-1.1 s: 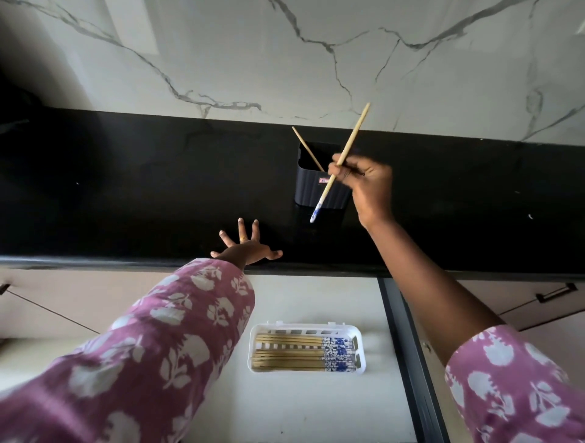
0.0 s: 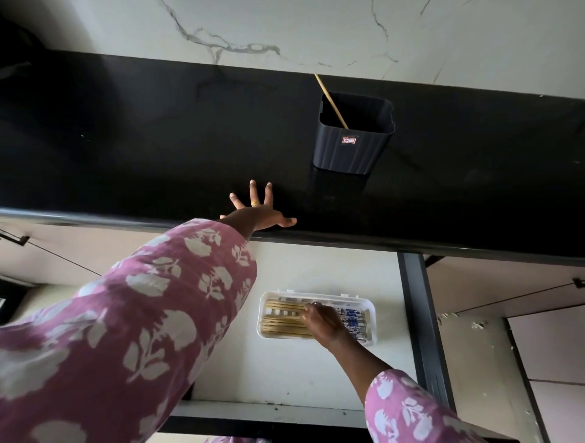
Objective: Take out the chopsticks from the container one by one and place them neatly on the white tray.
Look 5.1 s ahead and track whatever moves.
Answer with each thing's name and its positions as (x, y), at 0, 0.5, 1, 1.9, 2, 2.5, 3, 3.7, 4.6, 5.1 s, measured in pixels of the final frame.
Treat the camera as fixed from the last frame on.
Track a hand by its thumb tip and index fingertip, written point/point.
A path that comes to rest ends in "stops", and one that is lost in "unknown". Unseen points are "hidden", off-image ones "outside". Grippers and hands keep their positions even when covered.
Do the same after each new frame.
wooden chopstick with blue-patterned end: (336, 111) (336, 111) (336, 111) (333, 108) (332, 109) (362, 54) (378, 70) (303, 307) (304, 310) hidden
right hand: (299, 315)/(305, 321) (318, 284)/(307, 284) (359, 163)/(354, 159) (353, 113)/(352, 110) (352, 113)/(351, 109) (363, 59)/(364, 52) (370, 91)/(374, 75) (316, 310)/(309, 312) (306, 300)/(312, 302) (341, 341)/(339, 328)

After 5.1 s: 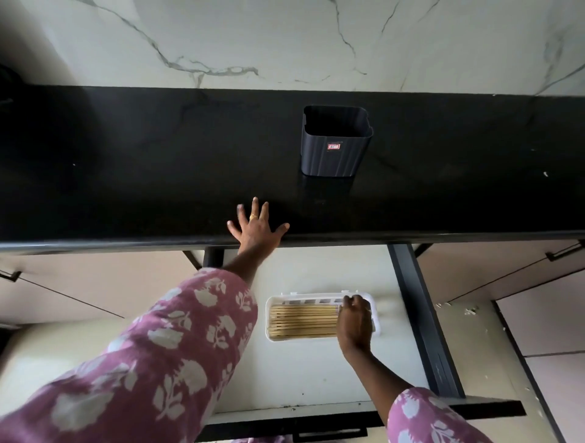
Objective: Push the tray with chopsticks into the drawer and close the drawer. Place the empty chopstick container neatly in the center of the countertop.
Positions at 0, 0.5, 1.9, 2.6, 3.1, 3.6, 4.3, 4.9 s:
white plastic tray: (321, 317) (321, 318) (335, 347) (335, 347) hidden hidden hidden hidden
kitchen drawer with black handle: (315, 338) (315, 338) hidden hidden (319, 269) (319, 263) (322, 256) (322, 256)
dark ribbed chopstick container: (335, 142) (335, 142) (335, 142) (335, 142) (335, 142) (335, 142) (335, 142) (323, 148)
left hand: (286, 224)/(265, 200) (259, 316)/(265, 306) unknown
right hand: (347, 335)/(344, 323) (378, 329)/(375, 327) unknown

